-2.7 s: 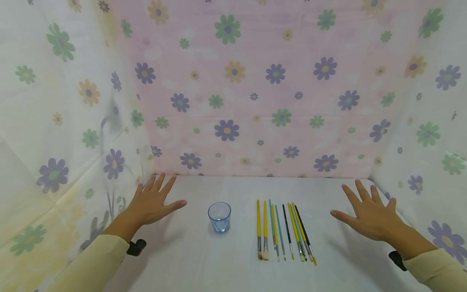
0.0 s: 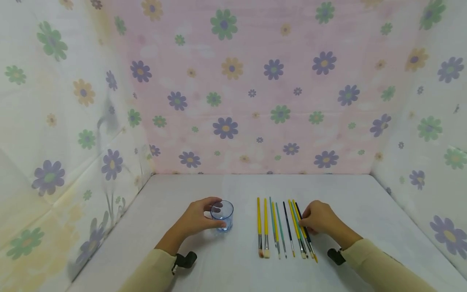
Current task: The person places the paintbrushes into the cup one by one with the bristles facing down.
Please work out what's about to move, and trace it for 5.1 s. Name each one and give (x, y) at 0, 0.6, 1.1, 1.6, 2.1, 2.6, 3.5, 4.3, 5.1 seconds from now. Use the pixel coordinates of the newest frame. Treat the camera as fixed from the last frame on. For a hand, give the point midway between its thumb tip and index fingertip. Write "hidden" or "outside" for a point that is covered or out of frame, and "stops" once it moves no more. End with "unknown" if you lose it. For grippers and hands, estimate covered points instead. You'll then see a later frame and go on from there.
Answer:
clear blue glass cup: (223, 216) (230, 216) (231, 216) stops
black paintbrush: (306, 231) (305, 230) (303, 225) (290, 199) (277, 190) (267, 183) (248, 193) (245, 203) (248, 208)
left hand: (220, 212) (228, 212) (228, 213) stops
right hand: (297, 223) (297, 222) (296, 214) (284, 191) (273, 183) (263, 179) (245, 190) (242, 198) (251, 191)

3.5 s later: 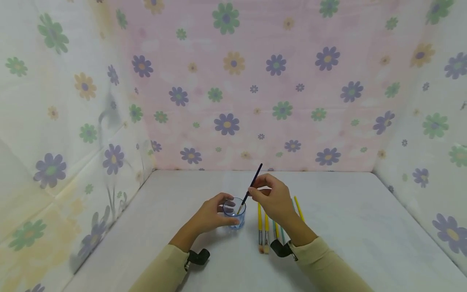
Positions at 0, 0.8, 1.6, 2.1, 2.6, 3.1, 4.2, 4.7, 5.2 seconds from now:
black paintbrush: (249, 190) (245, 199) (248, 204) stops
yellow paintbrush: (303, 223) (303, 223) (303, 223) (303, 223) (303, 223) (303, 223) (302, 222) (297, 212) (290, 202)
right hand: (245, 187) (243, 194) (252, 188) (270, 181) (285, 191) (295, 206) (297, 209) (292, 197) (286, 186)

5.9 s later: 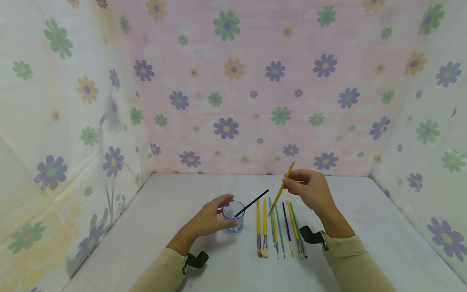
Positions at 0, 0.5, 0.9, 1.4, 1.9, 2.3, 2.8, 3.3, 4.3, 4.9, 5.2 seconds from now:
yellow paintbrush: (281, 189) (281, 183) (280, 180) (269, 184) (256, 193) (251, 200) (247, 205) stops
right hand: (278, 179) (280, 172) (279, 173) (269, 178) (256, 186) (250, 192) (248, 195) (253, 191) (274, 180) (278, 184) (282, 188)

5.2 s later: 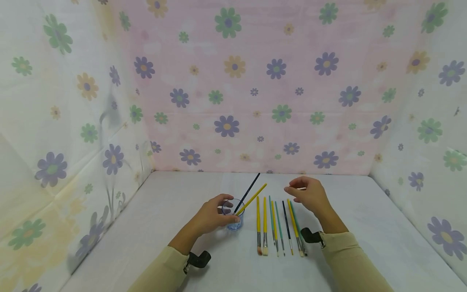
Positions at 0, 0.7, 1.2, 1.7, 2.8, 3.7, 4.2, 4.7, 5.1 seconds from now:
green paintbrush: (298, 228) (298, 228) (298, 228) (297, 228) (295, 224) (288, 209) (282, 201) (276, 189) (270, 186)
right hand: (282, 187) (289, 203) (289, 210) (288, 213) (287, 210) (281, 193) (281, 184) (278, 176) (274, 176)

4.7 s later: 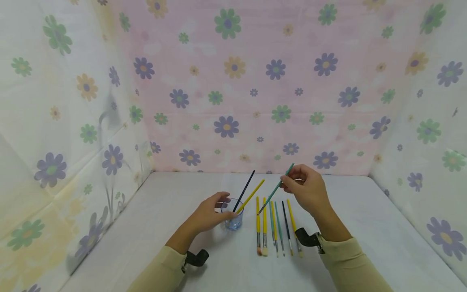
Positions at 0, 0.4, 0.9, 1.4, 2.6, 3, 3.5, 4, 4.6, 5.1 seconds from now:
yellow paintbrush: (247, 200) (247, 200) (249, 199) (252, 201) (251, 200) (248, 196) (242, 192) stops
green paintbrush: (276, 189) (269, 186) (258, 193) (254, 199) (251, 203) (247, 201) (242, 196) stops
right hand: (278, 177) (274, 176) (263, 182) (258, 188) (253, 195) (257, 191) (266, 187) (280, 188) (288, 205) (287, 214)

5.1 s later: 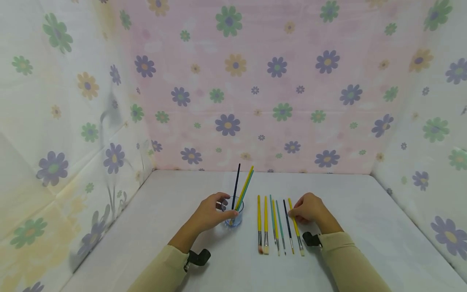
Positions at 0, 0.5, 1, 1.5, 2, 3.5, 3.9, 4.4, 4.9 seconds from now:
yellow flat paintbrush: (296, 226) (296, 225) (297, 220) (296, 214) (294, 210) (283, 182) (279, 182) (269, 187) (264, 191)
right hand: (288, 213) (289, 214) (290, 205) (289, 199) (287, 195) (284, 173) (279, 173) (270, 178) (264, 182)

